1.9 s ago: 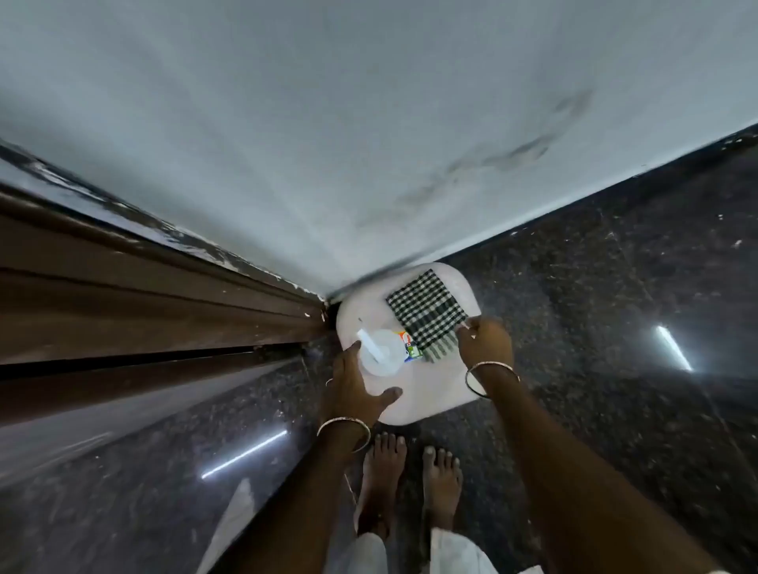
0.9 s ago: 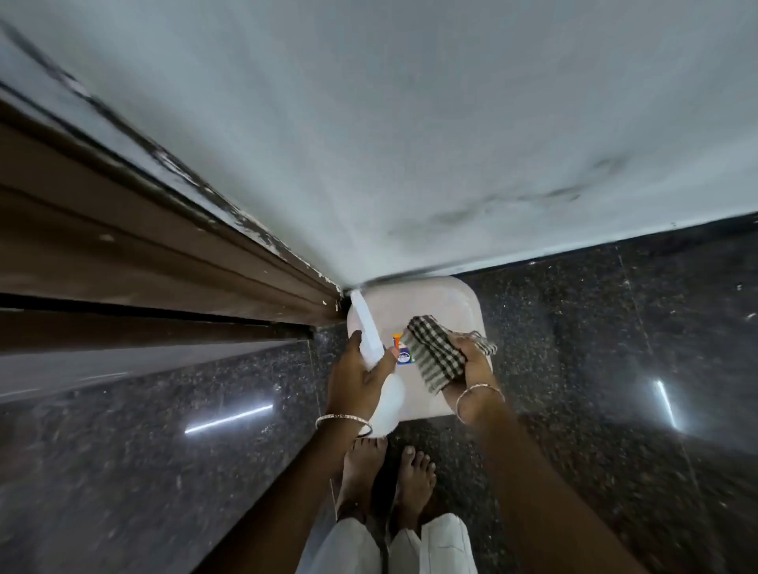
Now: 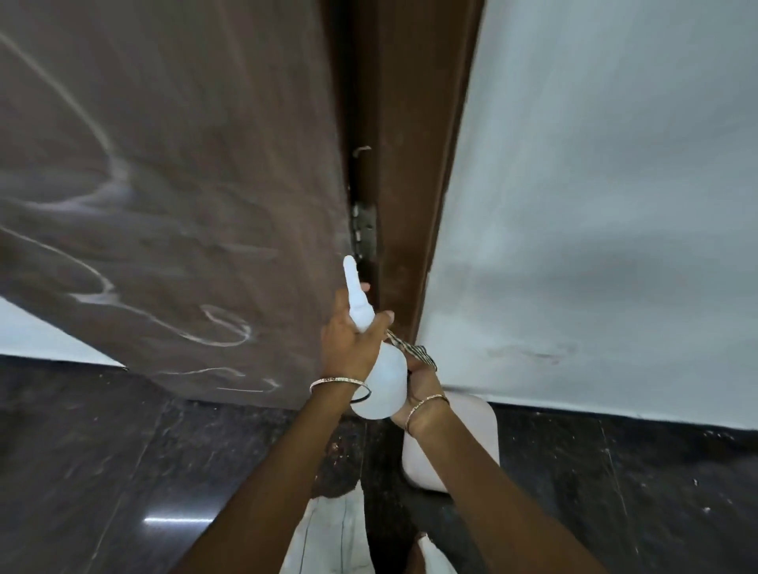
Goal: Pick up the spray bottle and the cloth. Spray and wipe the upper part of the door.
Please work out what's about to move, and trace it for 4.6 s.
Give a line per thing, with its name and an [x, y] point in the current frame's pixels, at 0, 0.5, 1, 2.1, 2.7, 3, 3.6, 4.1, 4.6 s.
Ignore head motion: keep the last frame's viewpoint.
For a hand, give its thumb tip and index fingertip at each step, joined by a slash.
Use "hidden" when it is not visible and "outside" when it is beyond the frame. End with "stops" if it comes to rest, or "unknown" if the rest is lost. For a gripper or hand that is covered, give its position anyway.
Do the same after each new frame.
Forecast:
white spray bottle: [373, 357] [61, 345] outside hidden hidden hidden hidden hidden hidden
checkered cloth: [413, 352] [180, 299] outside hidden hidden hidden hidden hidden hidden
left hand: [389, 309]/[367, 285] [64, 295]/[52, 270] outside unknown
right hand: [390, 349]/[371, 346] [142, 311]/[117, 317] outside unknown

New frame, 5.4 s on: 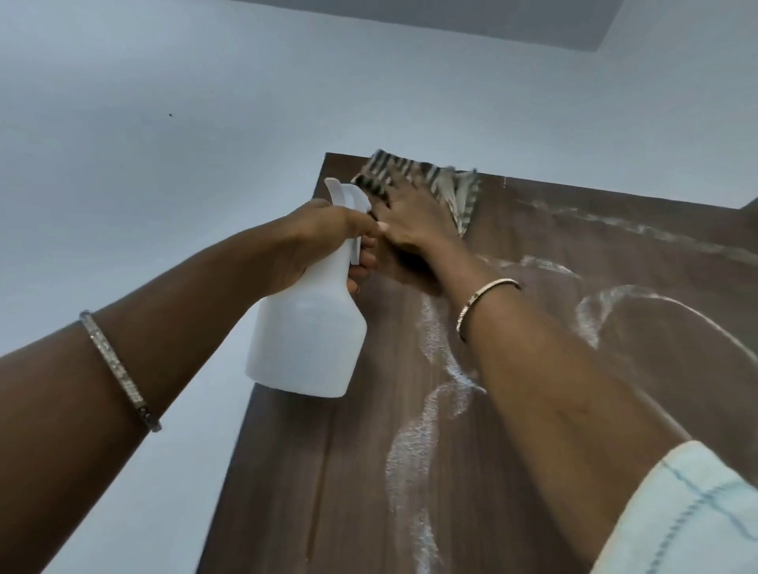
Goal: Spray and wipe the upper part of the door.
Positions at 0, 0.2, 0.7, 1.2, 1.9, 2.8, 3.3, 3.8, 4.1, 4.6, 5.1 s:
white spray bottle: [315, 310] [376, 322] [474, 298] [419, 296] [389, 307] [482, 328] [610, 350] [646, 348] [678, 349] [744, 341] [745, 354]
checkered cloth: [423, 192] [521, 194] [614, 239] [526, 199] [477, 198] [657, 218] [718, 218] [664, 217] outside outside outside
left hand: [384, 234]/[381, 243] [450, 243]/[439, 257] [537, 192]/[515, 235] [479, 191]/[464, 230] [451, 193]/[437, 238] [556, 211]/[532, 255] [684, 234]/[647, 278] [725, 234]/[676, 280] outside/[709, 281] outside outside
right hand: [361, 193]/[367, 172] [465, 189]/[472, 170] [553, 215]/[567, 198] [474, 194]/[479, 172] [426, 205]/[426, 179] [601, 202]/[613, 187] [663, 208]/[665, 190] [632, 221]/[616, 197] [741, 221]/[738, 204] outside/[756, 209] outside

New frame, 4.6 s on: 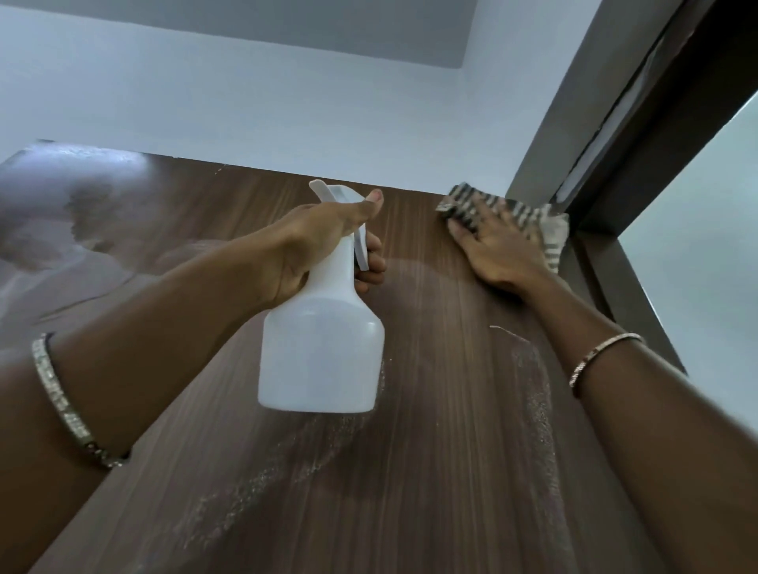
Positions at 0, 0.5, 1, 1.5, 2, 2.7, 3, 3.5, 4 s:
white spray bottle: [324, 320] [344, 336] [358, 334] [349, 336] [319, 374] [298, 399] [257, 405] [227, 396] [190, 421]
checkered cloth: [509, 226] [570, 262] [554, 217] [559, 222] [600, 324] [516, 286] [523, 324] [492, 256] [395, 282]
left hand: [387, 193]/[379, 250] [401, 215]/[396, 269] [413, 212]/[409, 266] [414, 214]/[406, 271] [398, 244]/[383, 300] [363, 244]/[363, 308] [322, 248]/[331, 314] [290, 244]/[296, 308] [253, 244]/[268, 313]
right hand: [450, 222]/[468, 195] [506, 245]/[525, 224] [511, 203]/[528, 200] [513, 212]/[525, 195] [546, 315]/[557, 276] [460, 274]/[479, 245] [448, 297]/[478, 267] [429, 243]/[460, 224] [336, 291]/[347, 253]

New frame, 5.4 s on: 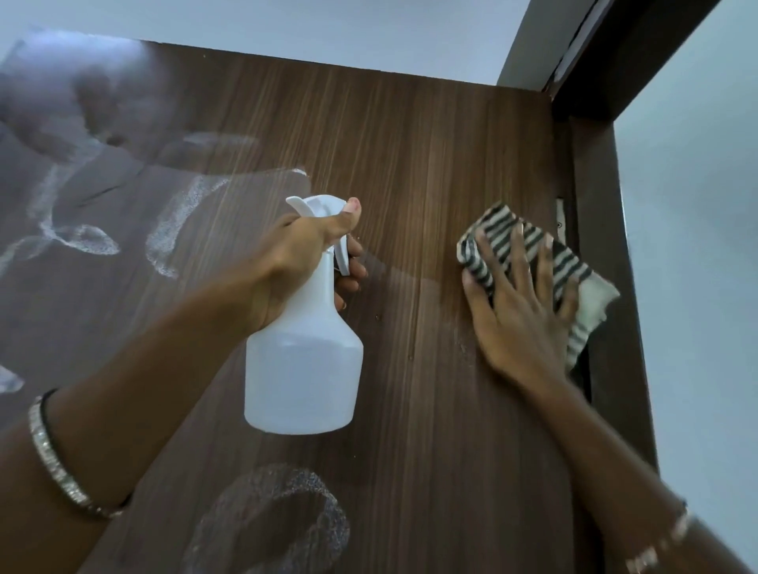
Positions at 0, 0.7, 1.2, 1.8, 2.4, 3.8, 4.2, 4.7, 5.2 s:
white spray bottle: [307, 338] [267, 346] [164, 337] [57, 315] outside outside outside outside outside
checkered cloth: [537, 278] [535, 255] [436, 246] [309, 183] [258, 217] [168, 135] [82, 196] [96, 154] [70, 103]
left hand: [359, 200]/[361, 256] [315, 201]/[309, 250] [215, 177]/[227, 237] [99, 158]/[126, 217] outside/[36, 196] outside outside outside outside
right hand: [469, 274]/[489, 229] [476, 241]/[494, 205] [367, 222]/[401, 193] [243, 175]/[266, 145] [190, 198]/[233, 168] [116, 144]/[127, 107] [20, 213]/[36, 168] [20, 147]/[59, 120] outside/[26, 69]

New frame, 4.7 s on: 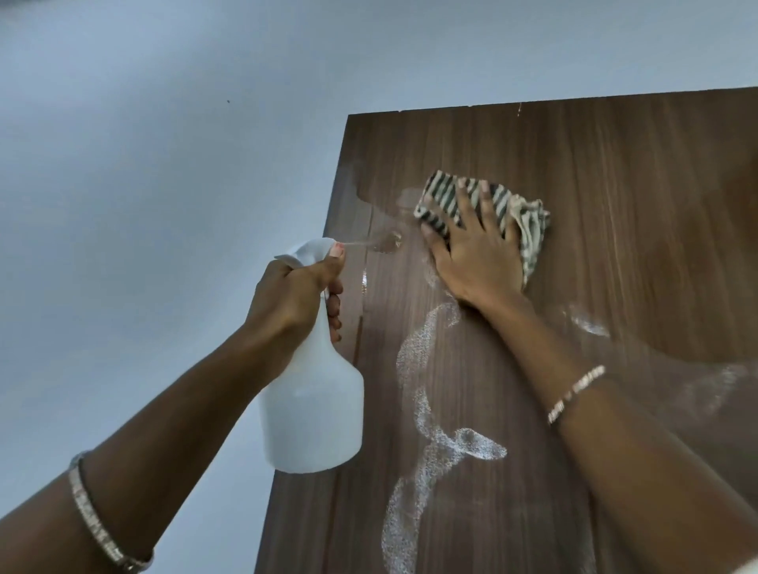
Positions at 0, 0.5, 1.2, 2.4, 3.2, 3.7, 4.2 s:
white spray bottle: [313, 375] [275, 345] [256, 343] [186, 385] [227, 393] [305, 382] [449, 415]
checkered cloth: [483, 221] [424, 177] [380, 148] [365, 208] [375, 240] [556, 234] [734, 239]
left hand: [340, 246]/[340, 289] [304, 228]/[315, 264] [279, 235]/[294, 267] [229, 257]/[252, 297] [266, 268]/[283, 310] [329, 252]/[349, 285] [483, 267]/[487, 312]
right hand: [427, 225]/[433, 195] [369, 180]/[378, 153] [328, 156]/[342, 131] [314, 214]/[330, 181] [320, 242]/[334, 210] [489, 213]/[523, 190] [650, 227]/[664, 196]

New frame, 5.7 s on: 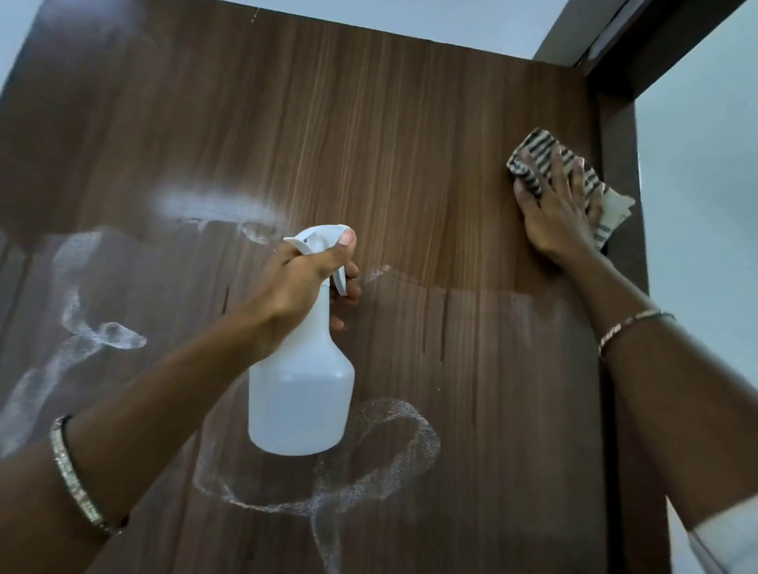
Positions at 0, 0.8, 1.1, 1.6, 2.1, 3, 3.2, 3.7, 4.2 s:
white spray bottle: [304, 361] [319, 409] [332, 426] [296, 430] [280, 438] [183, 432] [152, 436] [87, 430] [3, 424]
checkered cloth: [570, 189] [576, 211] [582, 331] [495, 294] [583, 304] [510, 301] [411, 299] [449, 290] [245, 274]
left hand: [355, 231]/[356, 278] [375, 285]/[379, 321] [391, 296]/[387, 345] [344, 286]/[356, 331] [321, 294]/[335, 340] [239, 290]/[241, 340] [197, 292]/[214, 329] [138, 285]/[158, 320] [71, 279]/[102, 303]
right hand: [518, 186]/[527, 156] [532, 203]/[545, 173] [537, 333]/[551, 291] [441, 270]/[470, 239] [546, 279]/[575, 257] [460, 271]/[491, 246] [355, 271]/[391, 241] [398, 267]/[434, 244] [181, 260]/[218, 223]

